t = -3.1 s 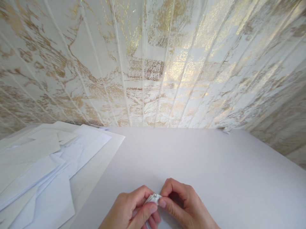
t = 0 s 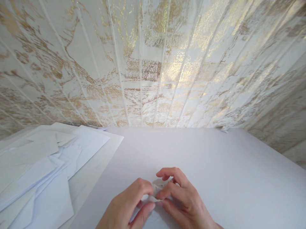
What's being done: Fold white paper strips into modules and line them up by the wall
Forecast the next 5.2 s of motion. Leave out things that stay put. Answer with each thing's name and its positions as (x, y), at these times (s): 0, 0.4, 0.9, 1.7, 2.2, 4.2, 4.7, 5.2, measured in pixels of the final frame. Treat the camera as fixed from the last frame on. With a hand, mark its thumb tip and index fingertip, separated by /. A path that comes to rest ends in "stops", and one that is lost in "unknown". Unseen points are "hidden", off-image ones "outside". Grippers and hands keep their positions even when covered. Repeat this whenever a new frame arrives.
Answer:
folded white paper module: (157, 191) (154, 193) (153, 193) (153, 192) (152, 193) (232, 134) (231, 133) (237, 135)
right hand: (163, 196)/(159, 202) (158, 195)/(161, 202) (160, 194)/(161, 200) (168, 191)/(158, 198) (171, 191)/(160, 192) (235, 134)/(237, 132) (232, 135)/(234, 133) (220, 138)/(221, 135)

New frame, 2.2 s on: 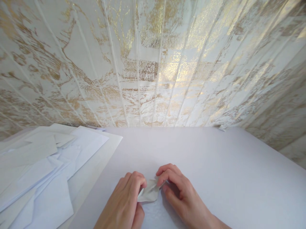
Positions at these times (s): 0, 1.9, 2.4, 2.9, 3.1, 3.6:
folded white paper module: (150, 191) (229, 133) (228, 131) (234, 133) stops
right hand: (168, 189)/(158, 190) (232, 132)/(234, 130) (229, 133)/(231, 131) (217, 136)/(218, 134) (185, 154)/(182, 150) (163, 192)/(158, 194)

